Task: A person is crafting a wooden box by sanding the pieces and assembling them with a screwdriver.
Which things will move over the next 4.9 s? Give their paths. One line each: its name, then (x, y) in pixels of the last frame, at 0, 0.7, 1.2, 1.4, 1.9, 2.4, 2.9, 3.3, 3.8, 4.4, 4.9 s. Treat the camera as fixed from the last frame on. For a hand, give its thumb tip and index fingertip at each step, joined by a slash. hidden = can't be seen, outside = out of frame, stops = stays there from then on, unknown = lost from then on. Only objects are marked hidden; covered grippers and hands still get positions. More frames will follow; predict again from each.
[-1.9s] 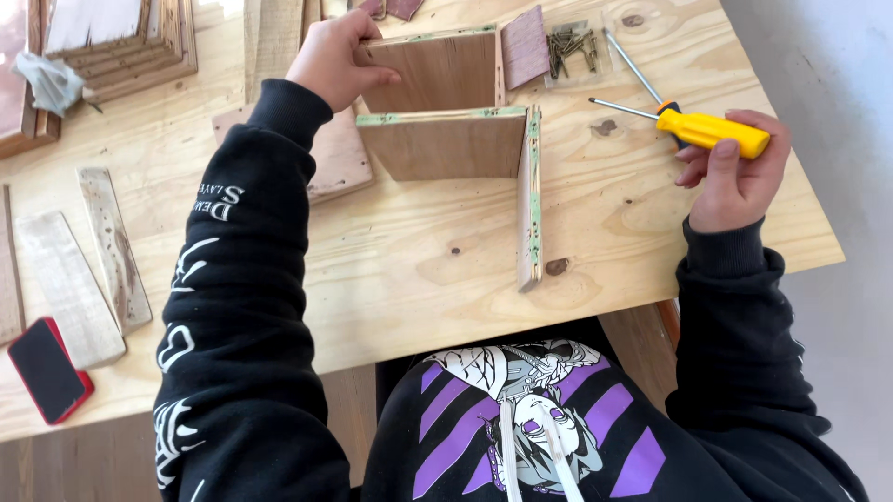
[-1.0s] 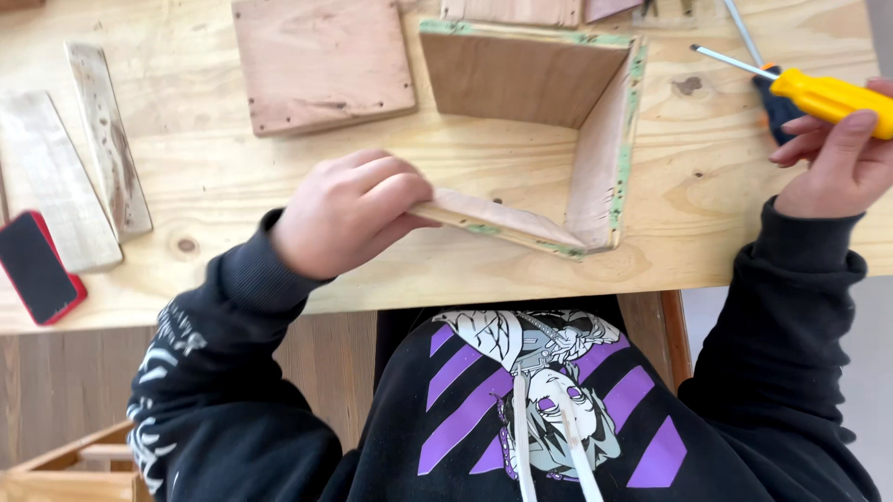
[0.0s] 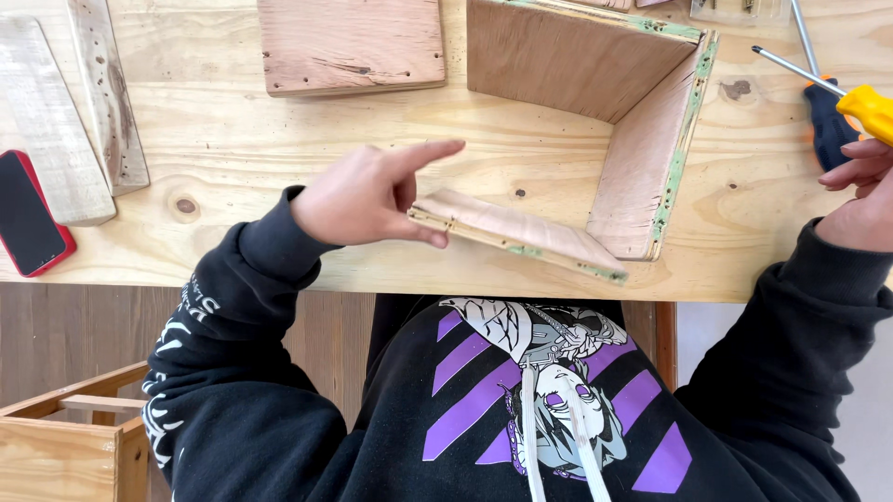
yellow-handled screwdriver: (851, 100) (856, 103) (843, 116) (836, 123) (672, 151) stops
plywood panel with green-stained edge: (516, 234) (498, 254) (511, 240) (483, 224) (494, 221) (495, 218) (497, 222) (486, 222) (485, 223) (477, 221) (459, 219)
left hand: (443, 247)/(461, 145) (413, 252)/(376, 175) (430, 236)/(433, 211) (429, 222)/(428, 202) (454, 217)/(451, 197) (458, 217)/(457, 190) (460, 216)/(459, 187) (454, 220)/(449, 190) (453, 221)/(446, 191) (441, 218)/(432, 201) (440, 219)/(426, 197)

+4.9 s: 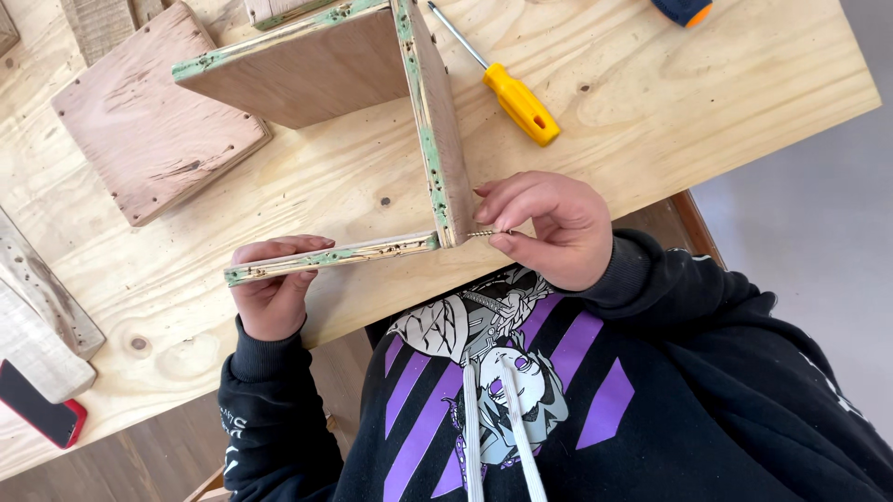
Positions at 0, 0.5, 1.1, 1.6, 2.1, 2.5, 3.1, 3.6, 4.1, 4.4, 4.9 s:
yellow-handled screwdriver: (504, 86) (504, 86) (504, 86) (543, 86) (679, 221) (657, 224) (673, 202) (667, 204) (664, 221) stops
brass screw: (484, 233) (482, 235) (478, 238) (478, 238) (478, 238) (481, 243) (478, 240) (473, 243) stops
right hand: (491, 239)/(501, 228) (478, 241)/(486, 231) (491, 242)/(494, 189) (595, 107)/(589, 75) (789, 188)/(773, 196) (782, 198)/(734, 186) (771, 206)/(766, 156) (739, 220)/(757, 163) (761, 235)/(763, 185) (749, 235)/(747, 191) (741, 238)/(746, 179)

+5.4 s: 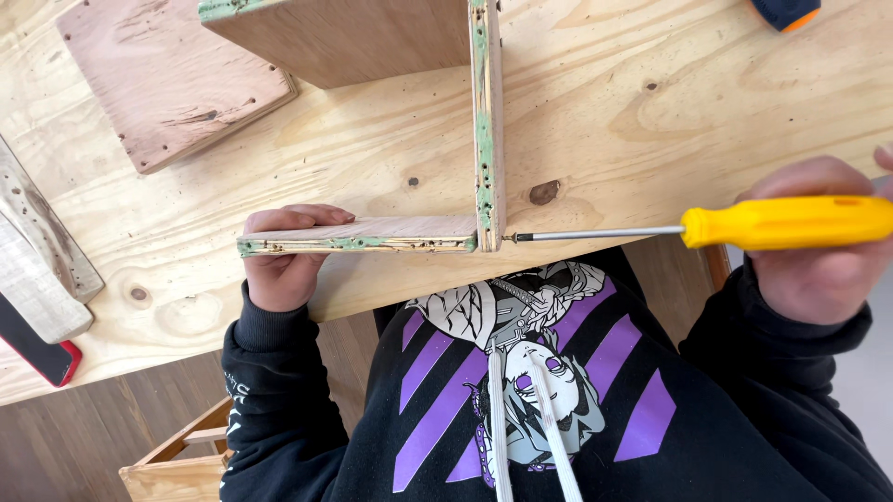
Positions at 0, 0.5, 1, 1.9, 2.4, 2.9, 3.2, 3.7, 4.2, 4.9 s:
yellow-handled screwdriver: (720, 229) (718, 234) (717, 236) (712, 221) (707, 216) (719, 224) (716, 221) (714, 224) (710, 223) (712, 238)
plywood panel with green-stained edge: (359, 237) (358, 232) (357, 233) (352, 225) (352, 223) (358, 227) (358, 227) (354, 226) (349, 225) (296, 221)
brass screw: (508, 237) (509, 233) (506, 232) (501, 217) (501, 212) (503, 217) (501, 216) (500, 213) (498, 214) (495, 217)
left hand: (329, 243)/(305, 226) (327, 239)/(303, 223) (326, 240)/(302, 224) (324, 235)/(294, 223) (321, 234)/(294, 222) (324, 236)/(301, 222) (326, 237)/(302, 223) (324, 237)/(301, 221) (303, 276)/(238, 203) (484, 230)/(426, 212)
right hand: (823, 250)/(797, 203) (804, 266)/(800, 197) (833, 267)/(810, 202) (798, 262)/(819, 191) (745, 245)/(808, 191) (830, 257)/(829, 198) (815, 257)/(819, 199) (787, 252)/(805, 200) (771, 251)/(814, 196) (733, 257)/(777, 213)

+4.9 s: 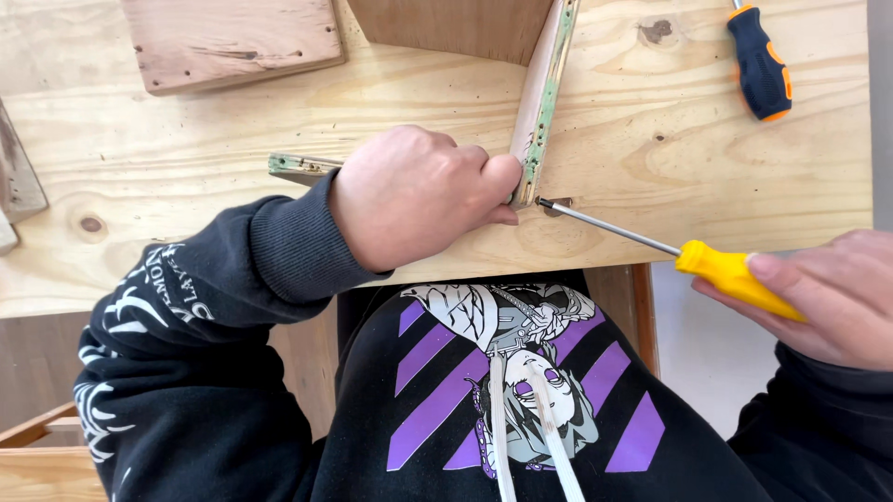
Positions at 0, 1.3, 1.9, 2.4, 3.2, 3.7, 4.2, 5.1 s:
yellow-handled screwdriver: (698, 259) (673, 232) (662, 240) (669, 237) (670, 237) (658, 235) (657, 240) (654, 232)
brass screw: (537, 201) (530, 202) (535, 201) (538, 198) (527, 191) (526, 207) (524, 191) (523, 187)
left hand: (514, 216)/(471, 186) (510, 225)/(458, 197) (512, 225)/(462, 199) (513, 221)/(461, 199) (511, 222)/(462, 195) (508, 226)/(461, 199) (505, 219)/(455, 192) (503, 214)/(452, 187)
right hand: (707, 280)/(757, 241) (663, 245)/(715, 218) (664, 266)/(683, 230) (658, 249)/(692, 223) (658, 241)/(683, 221) (666, 250)/(670, 240) (657, 246)/(680, 229) (642, 251)/(659, 219)

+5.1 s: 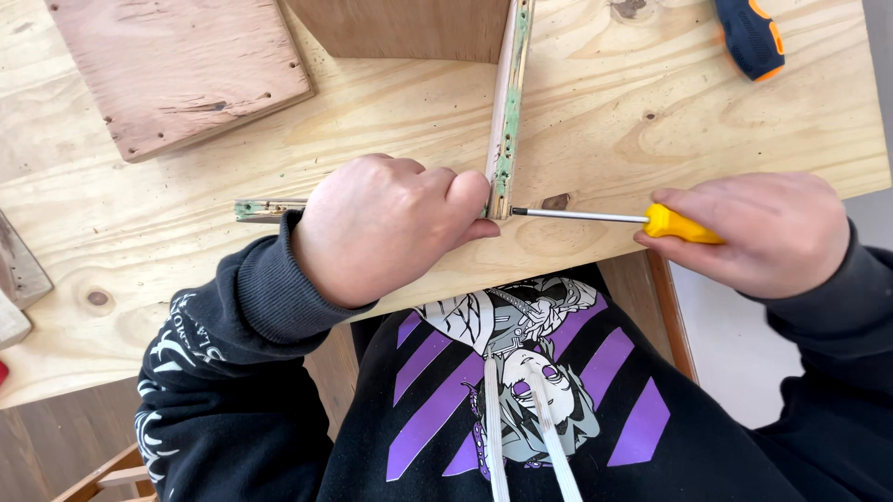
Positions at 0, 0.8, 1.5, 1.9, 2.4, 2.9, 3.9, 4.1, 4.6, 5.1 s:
yellow-handled screwdriver: (656, 220) (644, 213) (645, 179) (612, 123) (612, 123) (612, 123) (612, 123) (607, 121) (650, 246) (622, 246)
plywood panel with green-stained edge: (296, 209) (300, 203) (296, 202) (298, 201) (306, 196) (291, 189) (294, 194) (292, 195) (293, 193) (307, 190)
left hand: (497, 228)/(440, 211) (472, 212)/(438, 214) (479, 225)/(435, 211) (478, 227)/(440, 204) (481, 226)/(446, 203) (485, 219)/(442, 197) (484, 226)/(446, 196) (487, 222)/(440, 199) (488, 217)/(422, 208) (488, 213)/(419, 204)
right hand: (647, 240)/(660, 204) (654, 237)/(640, 212) (640, 192)/(649, 162) (615, 64)/(634, 25) outside unknown

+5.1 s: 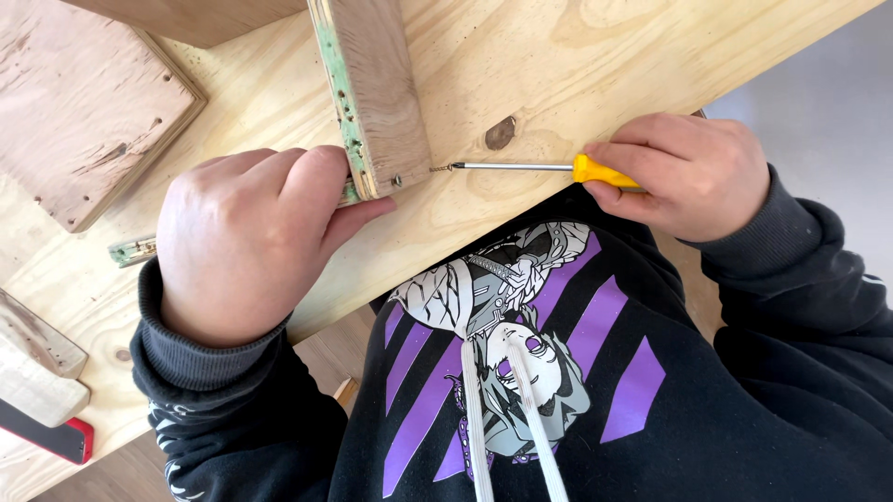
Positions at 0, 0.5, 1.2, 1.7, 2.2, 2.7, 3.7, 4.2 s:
yellow-handled screwdriver: (583, 169) (577, 166) (586, 130) (585, 146) (582, 151) (581, 138) (577, 142) (575, 158)
brass screw: (442, 167) (435, 166) (418, 172) (424, 171) (426, 169) (426, 170) (420, 174) (415, 175)
right hand: (590, 175)/(596, 152) (606, 180)/(600, 140) (757, 104)/(680, 87) (687, 136)/(677, 107) (663, 137)/(653, 122) (659, 122)/(658, 85) (647, 145)/(660, 101) (647, 145)/(655, 137)

